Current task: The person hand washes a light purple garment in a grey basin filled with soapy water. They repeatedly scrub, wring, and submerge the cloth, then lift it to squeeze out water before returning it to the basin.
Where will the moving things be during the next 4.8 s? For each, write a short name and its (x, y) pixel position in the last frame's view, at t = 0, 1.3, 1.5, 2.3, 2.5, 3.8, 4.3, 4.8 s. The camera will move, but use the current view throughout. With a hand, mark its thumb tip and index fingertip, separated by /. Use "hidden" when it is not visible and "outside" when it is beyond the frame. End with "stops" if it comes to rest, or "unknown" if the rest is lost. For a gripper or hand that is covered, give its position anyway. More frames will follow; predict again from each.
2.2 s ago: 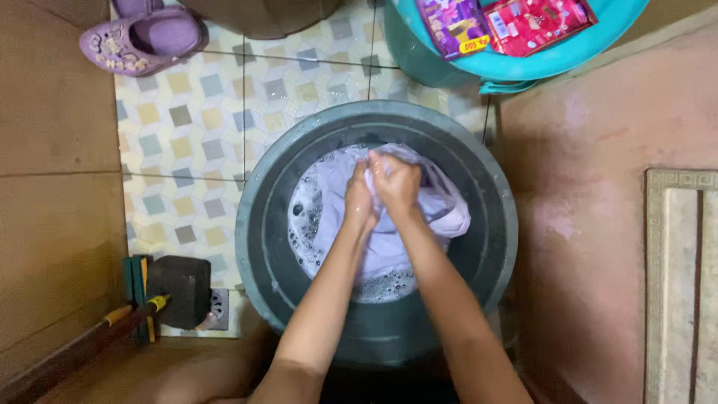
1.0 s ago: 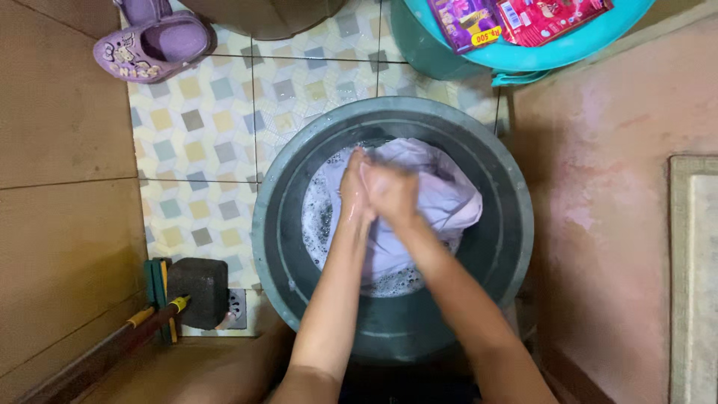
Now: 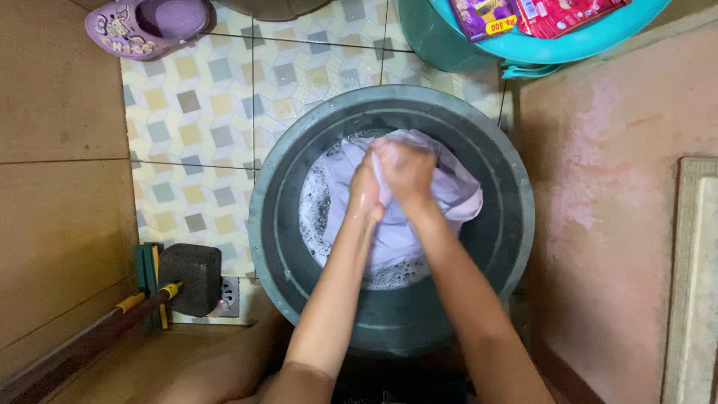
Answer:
light purple garment: (399, 202) (413, 209) (412, 209) (415, 208) (429, 222) (415, 244) (407, 235) (396, 207)
left hand: (370, 146)/(387, 151) (376, 146)/(382, 158) (368, 148)/(377, 159) (373, 119)/(401, 135) (413, 166)/(406, 172) (390, 153)/(398, 160) (369, 157)/(385, 164) (358, 152)/(356, 153)
right hand: (374, 149)/(380, 153) (379, 160)/(381, 167) (366, 177)/(378, 184) (494, 129)/(452, 140) (536, 144)/(479, 143) (407, 207)/(436, 182) (364, 212)/(377, 209) (395, 153)/(410, 133)

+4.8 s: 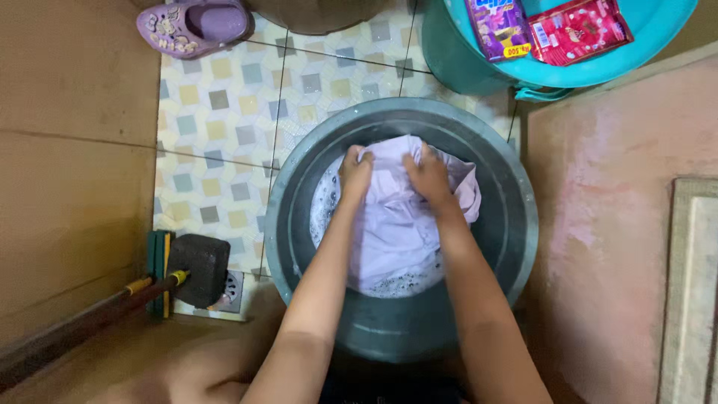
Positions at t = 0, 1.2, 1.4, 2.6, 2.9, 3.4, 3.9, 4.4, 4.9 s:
light purple garment: (401, 210) (399, 220) (399, 229) (407, 297) (415, 305) (426, 315) (423, 349) (431, 361) (423, 345)
left hand: (368, 155)/(366, 156) (372, 157)/(376, 158) (374, 162)/(377, 165) (396, 189)/(409, 217) (422, 182)/(431, 206) (451, 199)/(494, 214) (454, 186)/(482, 207) (448, 162)/(446, 196) (453, 165)/(463, 194)
right hand: (404, 157)/(419, 140) (445, 161)/(431, 153) (455, 167)/(441, 156) (365, 284)/(371, 276) (386, 302)/(390, 290) (583, 235)/(547, 218) (466, 289)/(476, 295) (404, 357)/(419, 333) (459, 274)/(456, 274)

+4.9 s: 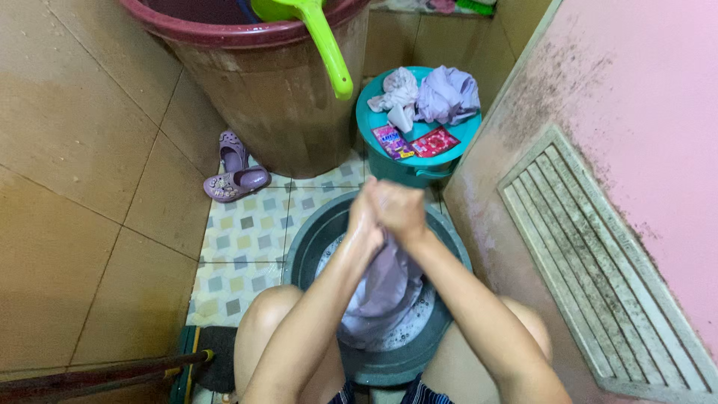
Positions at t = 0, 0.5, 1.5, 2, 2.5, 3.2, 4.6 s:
light purple garment: (381, 281) (391, 266) (404, 236) (392, 271) (386, 277) (391, 266) (404, 236)
left hand: (373, 176)/(381, 187) (394, 176)/(407, 187) (385, 172)/(395, 165) (377, 176)/(390, 189) (369, 174)/(379, 192) (373, 176)/(388, 178) (401, 179)/(402, 180)
right hand: (369, 189)/(373, 198) (417, 160)/(415, 169) (437, 156)/(425, 152) (383, 175)/(389, 185) (370, 195)/(383, 209) (384, 181)/(390, 192) (451, 132)/(440, 147)

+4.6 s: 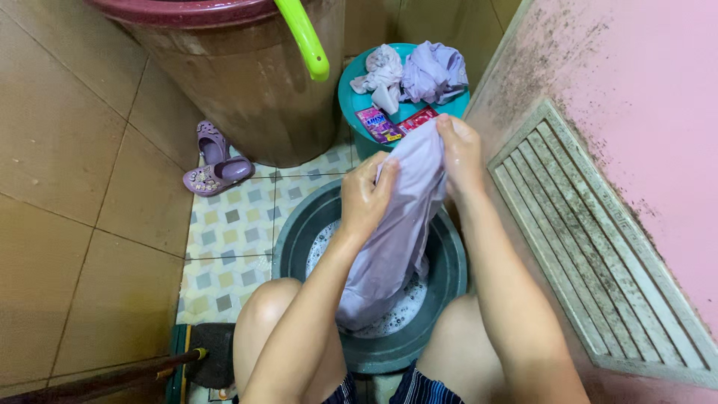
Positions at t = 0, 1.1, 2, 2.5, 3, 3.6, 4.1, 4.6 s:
light purple garment: (395, 224) (372, 276) (377, 271) (382, 242) (404, 222) (385, 249) (393, 242) (383, 260)
left hand: (391, 166)/(392, 167) (349, 152)/(361, 175) (356, 165)/(371, 172) (370, 139)/(376, 170) (388, 160)/(380, 178) (366, 157)/(384, 162) (372, 161)/(390, 167) (363, 157)/(373, 169)
right hand: (441, 115)/(429, 131) (350, 210)/(351, 209) (350, 204)/(360, 210) (386, 195)/(392, 192) (441, 141)/(422, 137) (368, 157)/(385, 174) (391, 156)/(392, 159) (369, 188)/(367, 190)

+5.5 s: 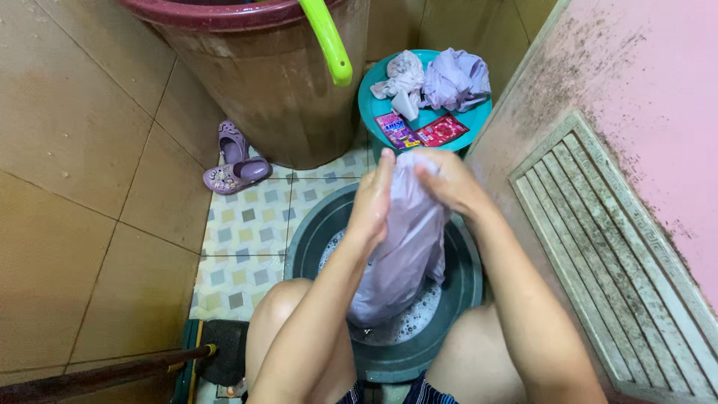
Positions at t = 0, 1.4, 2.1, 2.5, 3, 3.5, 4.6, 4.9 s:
light purple garment: (402, 241) (394, 257) (391, 260) (410, 224) (392, 263) (387, 273) (410, 230) (404, 224)
left hand: (386, 149)/(406, 175) (387, 164)/(399, 173) (381, 164)/(390, 179) (377, 149)/(394, 161) (362, 160)/(375, 174) (369, 161)/(380, 174) (388, 153)/(401, 176) (392, 160)/(397, 167)
right hand: (407, 168)/(403, 167) (387, 166)/(395, 175) (382, 178)/(388, 184) (457, 126)/(441, 141) (373, 198)/(385, 194) (367, 208)/(363, 205) (443, 124)/(439, 148) (457, 133)/(437, 143)

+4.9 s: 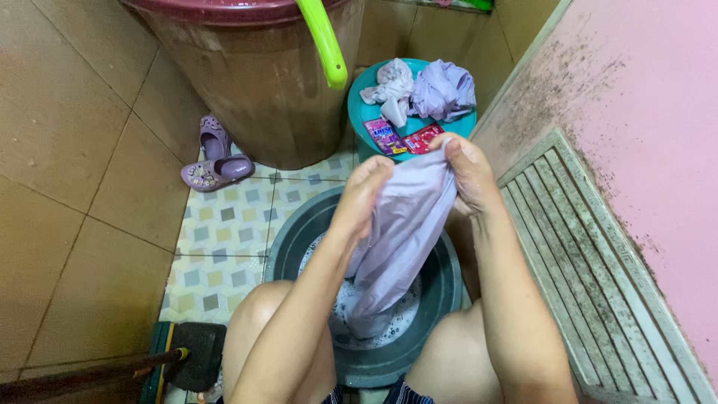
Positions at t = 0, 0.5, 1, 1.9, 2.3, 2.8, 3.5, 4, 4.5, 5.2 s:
light purple garment: (398, 230) (401, 232) (387, 258) (386, 258) (384, 255) (418, 224) (399, 251) (400, 258) (395, 279) (404, 246)
left hand: (389, 166)/(393, 173) (401, 169)/(401, 177) (377, 169)/(397, 182) (390, 173)/(407, 179) (377, 158)/(377, 190) (403, 187)/(400, 188) (384, 175)/(393, 180) (380, 174)/(389, 182) (364, 169)/(374, 178) (388, 165)/(394, 184)
right hand: (455, 143)/(434, 151) (438, 144)/(426, 148) (386, 171)/(387, 175) (397, 160)/(396, 164) (383, 206)/(390, 200) (482, 137)/(468, 145) (381, 169)/(390, 173) (379, 174)/(385, 180) (359, 214)/(360, 210) (407, 151)/(407, 160)

